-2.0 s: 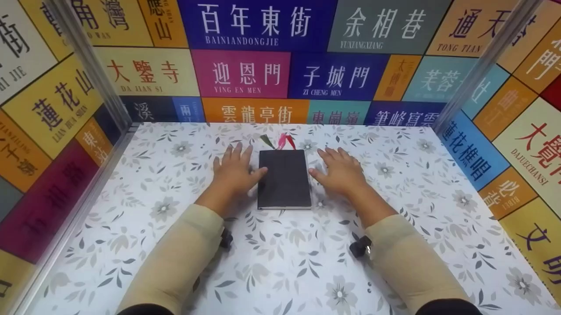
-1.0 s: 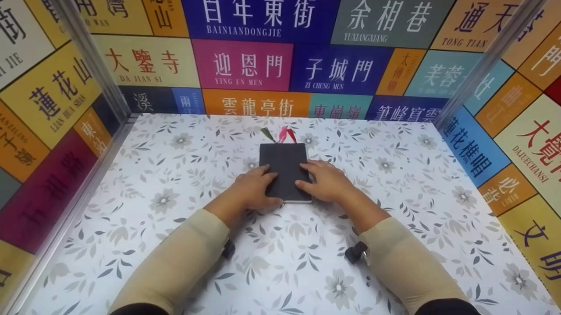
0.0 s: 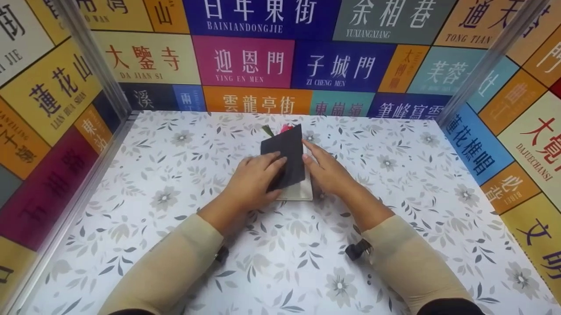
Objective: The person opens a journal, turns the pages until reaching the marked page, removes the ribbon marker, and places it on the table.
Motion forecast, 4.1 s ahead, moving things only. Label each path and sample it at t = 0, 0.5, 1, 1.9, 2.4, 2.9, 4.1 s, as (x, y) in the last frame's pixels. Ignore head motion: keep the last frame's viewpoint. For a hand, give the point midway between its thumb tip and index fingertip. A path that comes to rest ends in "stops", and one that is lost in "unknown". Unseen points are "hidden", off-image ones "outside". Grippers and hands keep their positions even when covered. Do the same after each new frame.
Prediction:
black hardcover journal: (286, 168) (283, 170) (272, 169) (263, 167) stops
left hand: (288, 172) (274, 160) (258, 163) (242, 173) (252, 176) (255, 176) (264, 176)
right hand: (308, 143) (301, 164) (302, 186) (303, 187) (302, 188) (303, 189) (304, 182)

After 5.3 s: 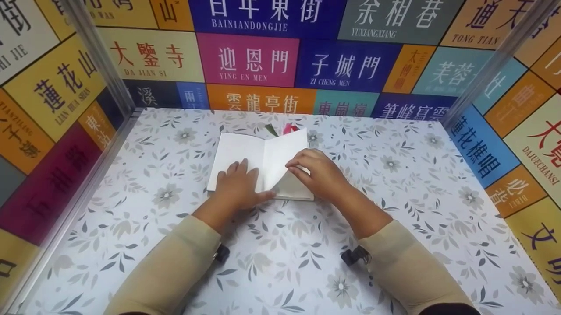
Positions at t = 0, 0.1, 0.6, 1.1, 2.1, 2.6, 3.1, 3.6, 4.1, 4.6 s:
left hand: (271, 177) (271, 176) (271, 173) (269, 170) (254, 155) (255, 163) (253, 165) (256, 168) stops
right hand: (294, 164) (293, 164) (292, 163) (296, 157) (301, 167) (301, 175) (301, 185) stops

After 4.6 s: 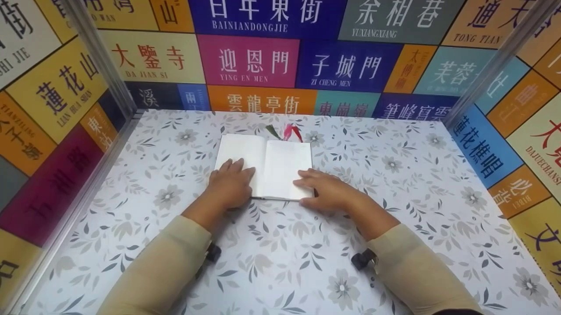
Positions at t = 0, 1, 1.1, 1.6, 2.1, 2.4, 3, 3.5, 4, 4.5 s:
left hand: (257, 172) (261, 174) (261, 174) (265, 174) (270, 179) (272, 178) (272, 171) (269, 167) (263, 157) (260, 152)
right hand: (303, 188) (303, 188) (303, 188) (308, 189) (306, 179) (303, 176) (301, 173) (300, 164) (295, 168) (293, 169)

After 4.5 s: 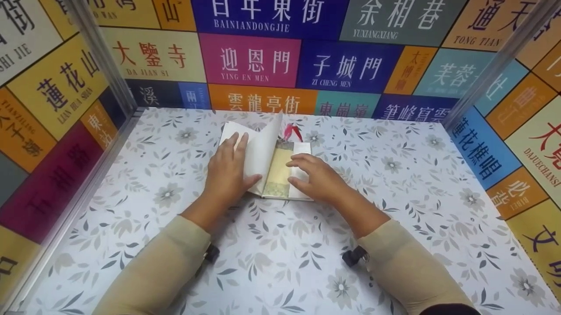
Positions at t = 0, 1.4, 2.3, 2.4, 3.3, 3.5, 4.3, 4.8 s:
yellow bookmark with green ribbon: (279, 169) (278, 167) (287, 167) (291, 166) (301, 164) (302, 163) (309, 160) (321, 136)
left hand: (260, 151) (256, 172) stops
right hand: (293, 168) (281, 172) (289, 175) (292, 174) (309, 161) (313, 161) (325, 152) (337, 130)

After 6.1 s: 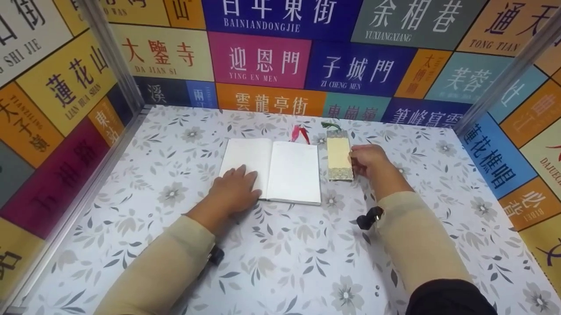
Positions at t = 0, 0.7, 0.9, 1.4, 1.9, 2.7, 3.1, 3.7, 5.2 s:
right hand: (356, 149) (342, 145) (329, 151) (313, 184) (314, 193) (317, 187) (315, 180) (303, 167) (310, 181)

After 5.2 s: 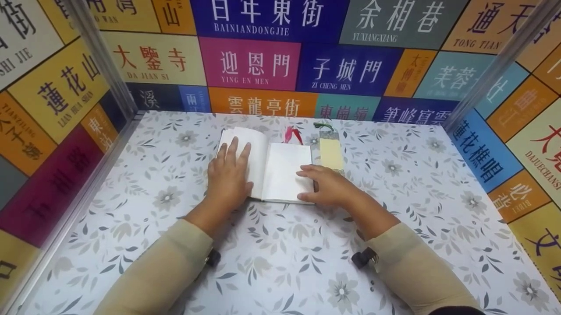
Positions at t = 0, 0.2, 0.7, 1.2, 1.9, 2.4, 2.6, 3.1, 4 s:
left hand: (256, 160) (258, 164) (259, 173) (264, 176) (271, 181) (273, 179) (273, 176) (271, 170) (259, 158)
right hand: (303, 181) (304, 184) (307, 190) (307, 191) (307, 181) (300, 168) (297, 166) (294, 162) (298, 164)

